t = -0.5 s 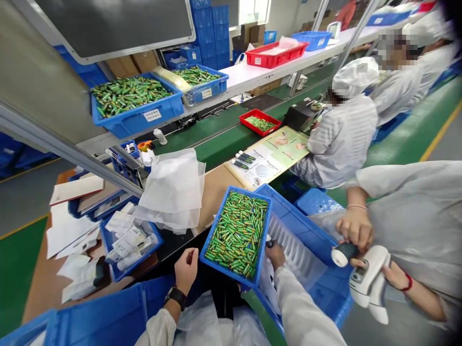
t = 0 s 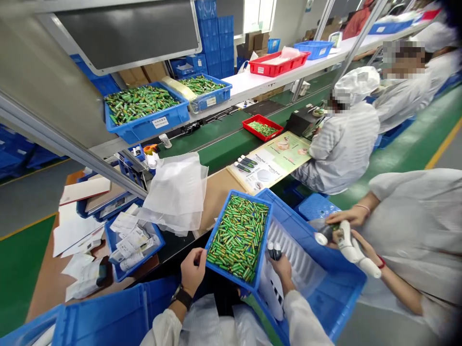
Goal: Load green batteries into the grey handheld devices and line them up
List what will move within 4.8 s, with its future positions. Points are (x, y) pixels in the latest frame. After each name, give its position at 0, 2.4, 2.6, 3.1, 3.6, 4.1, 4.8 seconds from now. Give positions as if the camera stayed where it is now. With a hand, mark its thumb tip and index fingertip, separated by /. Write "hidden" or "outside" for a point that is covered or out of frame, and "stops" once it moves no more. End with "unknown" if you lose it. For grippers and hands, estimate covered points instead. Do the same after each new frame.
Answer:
bunch of grey and white handheld devices: (274, 252) hidden hidden hidden (217, 278) (216, 233) (219, 233)

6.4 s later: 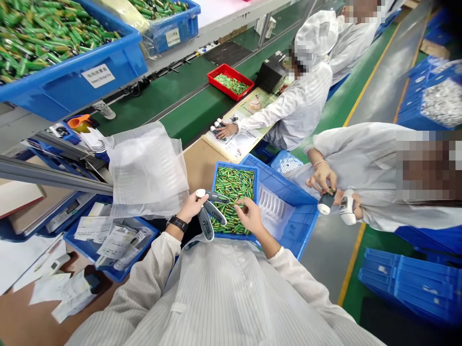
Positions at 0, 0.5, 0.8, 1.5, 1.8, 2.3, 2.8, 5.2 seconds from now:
bunch of grey and white handheld devices: (210, 210) (218, 227) (218, 230) (214, 209) (215, 208) (221, 213) (222, 215) (248, 211)
green battery: (239, 205) (238, 227) (236, 235) hidden hidden hidden hidden hidden
left hand: (210, 196)/(207, 197) (229, 215)/(225, 218) (229, 218)/(225, 224) (211, 193)/(210, 190) (211, 192)/(208, 189) (214, 194)/(212, 194) (215, 198)/(212, 196) (265, 184)/(259, 179)
right hand: (236, 206)/(235, 205) (234, 228)/(230, 224) (234, 240)/(230, 230) (235, 206)/(233, 204) (234, 207)/(233, 200) (230, 210)/(232, 210) (229, 210)/(228, 210) (267, 212)/(264, 212)

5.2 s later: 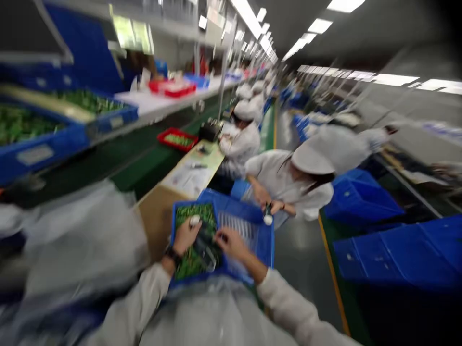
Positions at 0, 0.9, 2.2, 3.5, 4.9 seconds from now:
bunch of grey and white handheld devices: (205, 243) (198, 245) (178, 248) (165, 237) (192, 214)
left hand: (213, 212)/(209, 210) (197, 227)/(195, 226) (169, 229)/(166, 227) (153, 228)/(149, 227) (188, 200)/(186, 199)
right hand: (219, 236)/(218, 237) (208, 260)/(202, 249) (200, 247)/(197, 241) (186, 258)/(191, 254) (190, 236)/(187, 222)

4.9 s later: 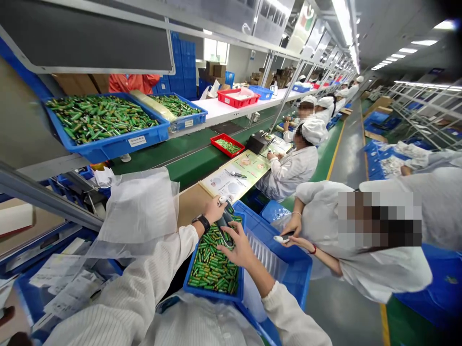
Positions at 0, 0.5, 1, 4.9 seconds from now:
bunch of grey and white handheld devices: (226, 219) (209, 197) (215, 176) (217, 178)
left hand: (226, 204)/(224, 202) (206, 189)/(204, 191) (215, 174)/(212, 176) (220, 265)/(224, 260)
right hand: (220, 242)/(221, 227) (229, 197)/(230, 181) (249, 185)/(242, 184) unknown

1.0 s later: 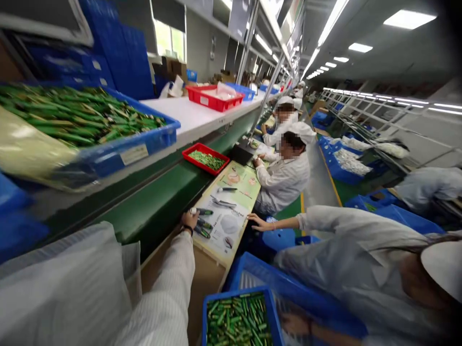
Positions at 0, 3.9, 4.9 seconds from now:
left hand: (200, 212)/(196, 215) outside outside

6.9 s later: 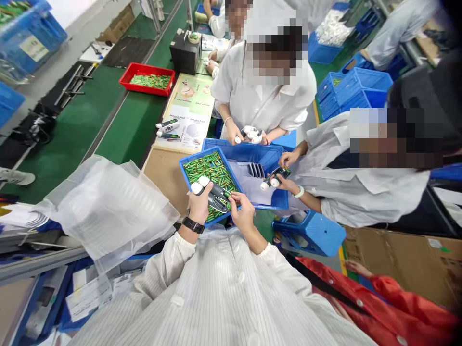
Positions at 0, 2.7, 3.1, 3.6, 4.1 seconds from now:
bunch of grey and white handheld devices: (212, 194) hidden (200, 196) (203, 196) (205, 194)
right hand: (232, 199)/(230, 198) (225, 191)/(227, 187) (226, 189)/(225, 189) (215, 198)/(215, 196) (215, 190)/(213, 196)

